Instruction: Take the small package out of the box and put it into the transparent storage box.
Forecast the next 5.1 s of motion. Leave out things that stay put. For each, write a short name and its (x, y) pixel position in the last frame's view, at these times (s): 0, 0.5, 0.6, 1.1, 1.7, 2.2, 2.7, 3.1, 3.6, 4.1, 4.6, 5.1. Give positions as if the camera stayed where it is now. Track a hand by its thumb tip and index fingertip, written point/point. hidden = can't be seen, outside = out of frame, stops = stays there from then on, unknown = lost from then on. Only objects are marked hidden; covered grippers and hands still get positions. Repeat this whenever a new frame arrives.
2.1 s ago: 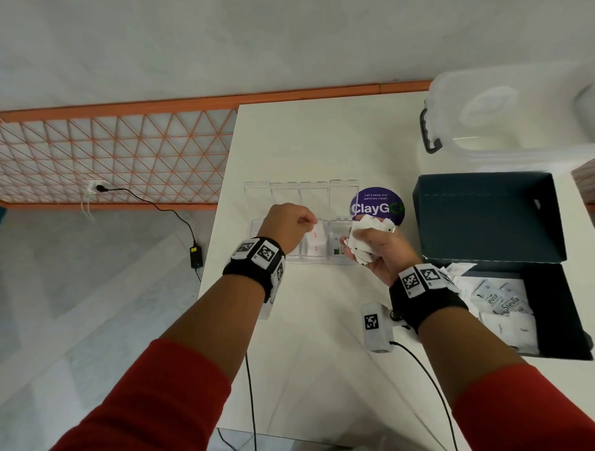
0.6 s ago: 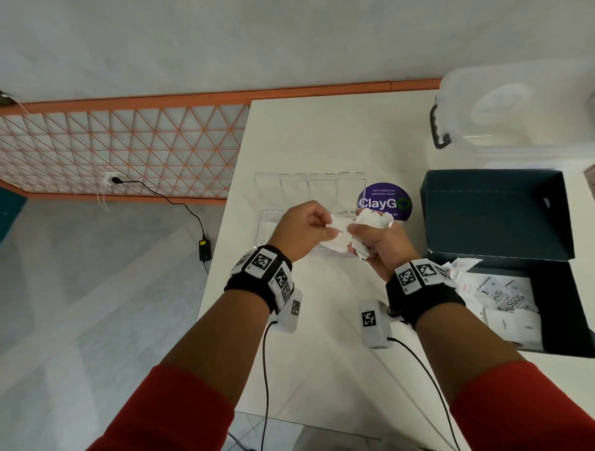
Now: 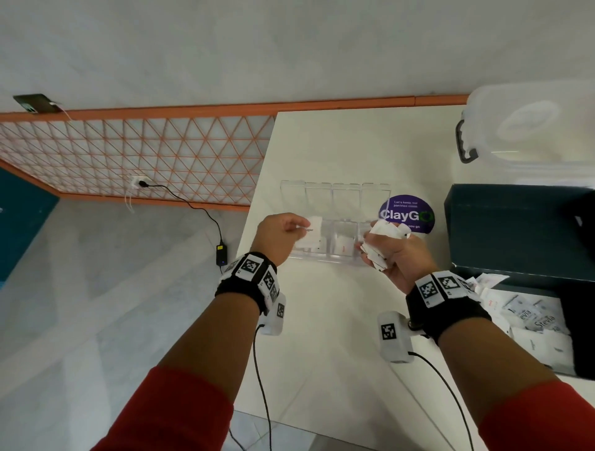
bunch of white sachets: (385, 242) (384, 239) (384, 239) (375, 241) (366, 241) (363, 246) (367, 249) (373, 248) (368, 247) (362, 247) (358, 245) (365, 241)
small white sachet: (311, 232) (297, 239) (298, 240) hidden hidden hidden hidden hidden hidden hidden hidden hidden
small white sachet: hidden hidden hidden hidden (347, 235) (341, 234) (290, 234) (293, 235) (298, 242) hidden hidden hidden
small white sachet: hidden hidden hidden hidden hidden hidden hidden hidden hidden hidden (341, 237) (333, 247)
left hand: (303, 231)/(309, 225) (287, 230)/(294, 228) (290, 230)/(293, 228) (288, 237)/(288, 241) (347, 230)/(337, 228) (332, 227)/(334, 218) (283, 223)/(286, 220) (288, 224)/(292, 223) (294, 230)/(296, 231) (296, 238)/(283, 255) (340, 239)/(343, 224) (337, 246)/(335, 240)
right hand: (363, 239)/(368, 227) (364, 236)/(368, 226) (364, 235)/(369, 226) (369, 236)/(364, 223) (354, 237)/(354, 226) (342, 252)/(344, 234) (349, 251)/(351, 240) (355, 249)/(355, 239) (359, 245)/(354, 233) (360, 240)/(348, 232) (341, 243)/(339, 232) (343, 245)/(350, 234)

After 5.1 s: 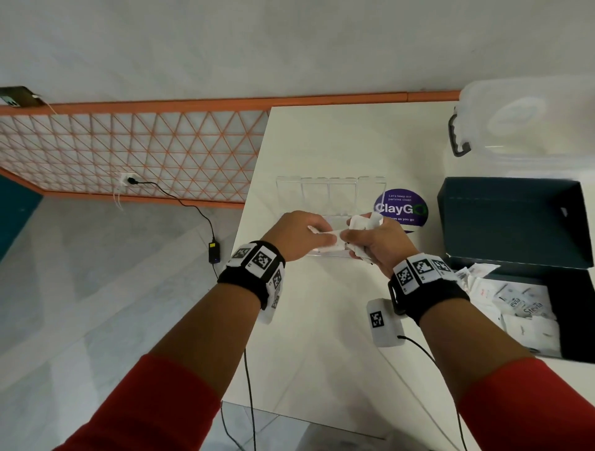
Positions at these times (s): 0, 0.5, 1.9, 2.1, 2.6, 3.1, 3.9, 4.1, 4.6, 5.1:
bunch of white sachets: (363, 232) (357, 233) (370, 228) (365, 230) (356, 245) (361, 251) (352, 254) (352, 255) (352, 254) (354, 249)
small white sachet: (331, 239) (315, 229) (320, 238) (320, 238) (318, 239) stops
small white sachet: hidden hidden hidden hidden (351, 228) (345, 217) (332, 224) (310, 217) (293, 232) (296, 238)
left hand: (335, 238)/(333, 232) (311, 212)/(329, 213) (308, 228)/(317, 230) (309, 230)/(312, 234) (351, 227)/(347, 221) (339, 222)/(336, 204) (327, 222)/(328, 209) (305, 211)/(308, 204) (285, 223)/(288, 219) (292, 228)/(287, 233)
right hand: (341, 237)/(348, 226) (337, 235)/(342, 225) (354, 229)/(357, 224) (362, 226)/(359, 219) (337, 240)/(333, 235) (348, 229)/(344, 232) (334, 239)/(332, 241) (336, 242)/(333, 244) (339, 240)/(335, 242) (341, 234)/(337, 237)

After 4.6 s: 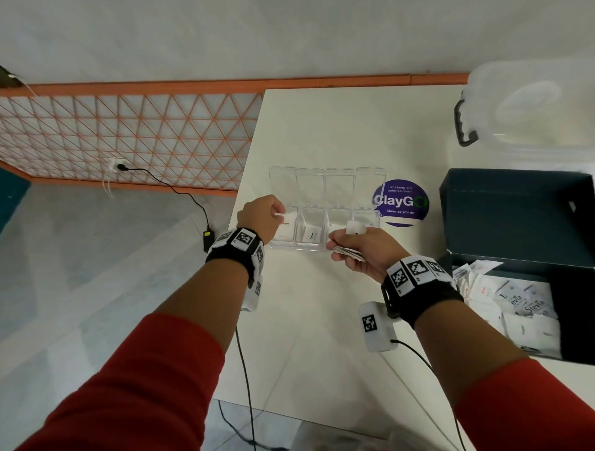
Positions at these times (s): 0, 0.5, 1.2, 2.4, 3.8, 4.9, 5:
bunch of white sachets: (349, 250) (351, 245) (341, 249) (358, 249) (351, 246) (353, 238) (363, 234)
small white sachet: hidden hidden (344, 228) (308, 224) hidden hidden hidden
left hand: (278, 216)/(282, 212) (285, 222)/(281, 226) (325, 219)/(324, 215) (300, 212)/(304, 211) (352, 229)/(349, 216) (345, 232)/(342, 214) (341, 228)/(344, 211)
right hand: (335, 236)/(331, 237) (337, 229)/(333, 232) (337, 245)/(328, 235) (350, 235)/(347, 231) (345, 232)/(346, 220) (347, 217)/(355, 206) (349, 211)/(353, 205)

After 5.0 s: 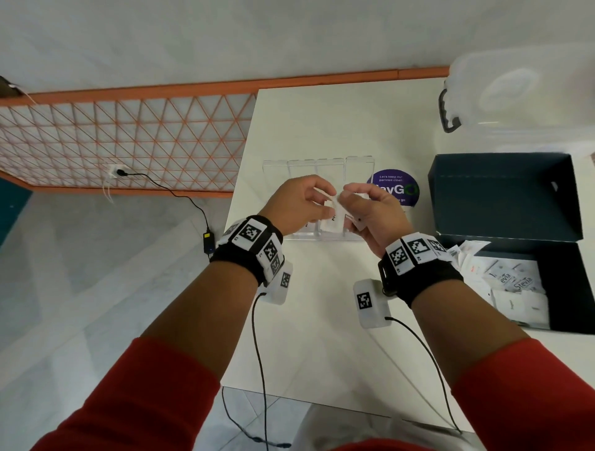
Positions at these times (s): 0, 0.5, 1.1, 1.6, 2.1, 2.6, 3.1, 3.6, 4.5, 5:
bunch of white sachets: (354, 218) (351, 213) (349, 214) (340, 221) (349, 223) (357, 224) (352, 224) (354, 217) (359, 217) (350, 223)
small white sachet: (332, 217) (303, 210) (308, 224) hidden hidden hidden hidden hidden hidden hidden
small white sachet: hidden hidden hidden (331, 219) (320, 213) (307, 220) (309, 222) hidden hidden hidden
small white sachet: hidden hidden hidden hidden hidden hidden hidden (336, 210) (308, 223) hidden
left hand: (333, 213)/(335, 196) (300, 200)/(303, 199) (302, 211)/(310, 211) (336, 212)/(331, 194) (314, 203)/(316, 193) (302, 207)/(309, 208) (304, 209)/(308, 212) (331, 205)/(332, 198) (306, 214)/(309, 213) (310, 200)/(315, 198)
right hand: (340, 196)/(344, 191) (347, 203)/(349, 197) (347, 207)/(343, 197) (334, 212)/(344, 204) (331, 222)/(336, 210) (352, 213)/(344, 207) (344, 217)/(344, 208) (338, 218)/(343, 209) (342, 224)/(347, 216) (343, 218)/(341, 210)

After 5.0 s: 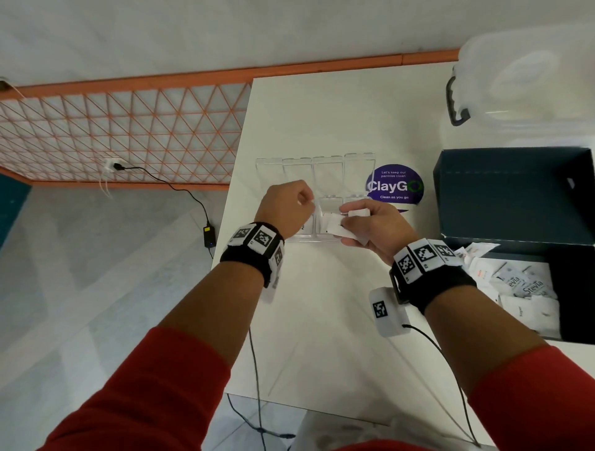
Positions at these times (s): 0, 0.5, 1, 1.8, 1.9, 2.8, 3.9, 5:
small white sachet: (336, 224) (335, 216) (299, 210) (303, 222) stops
white sachet with red print: hidden hidden hidden hidden hidden hidden (359, 214) (331, 218)
left hand: (307, 201)/(313, 199) (331, 203)/(331, 198) (293, 197)/(295, 194) (296, 203)/(299, 202) (306, 202)/(308, 203) (325, 208)/(328, 206) (325, 200)/(323, 204) (326, 205)/(326, 204)
right hand: (342, 221)/(339, 212) (337, 228)/(345, 219) (345, 233)/(348, 226) (355, 229)/(340, 212) (345, 229)/(338, 209) (346, 237)/(347, 227) (365, 226)/(362, 214) (377, 234)/(374, 228)

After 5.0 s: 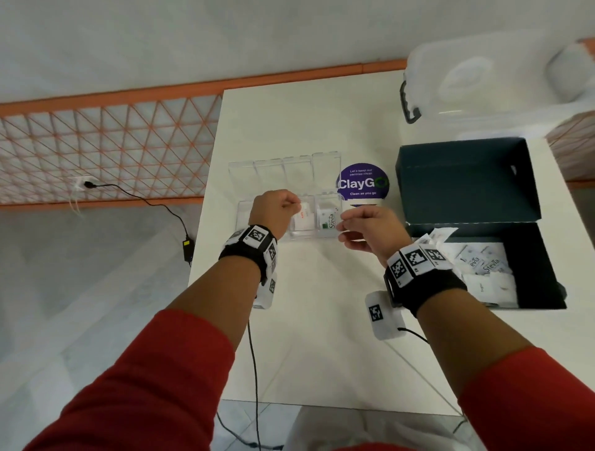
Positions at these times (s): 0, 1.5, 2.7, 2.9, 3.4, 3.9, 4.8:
large handful of white sachets: hidden (442, 261) (464, 220) (453, 209) (451, 227) (438, 229) (435, 198)
left hand: (297, 204)/(298, 203) (435, 309)/(412, 239) (459, 288)/(420, 215) (484, 231)/(418, 187) (447, 233)/(430, 214) (435, 224)/(431, 206) (439, 194)/(434, 167)
right hand: (346, 226)/(342, 220) (432, 262)/(439, 250) (458, 217)/(460, 206) (446, 206)/(443, 195) (459, 212)/(453, 203) (461, 232)/(453, 220) (448, 154)/(408, 182)

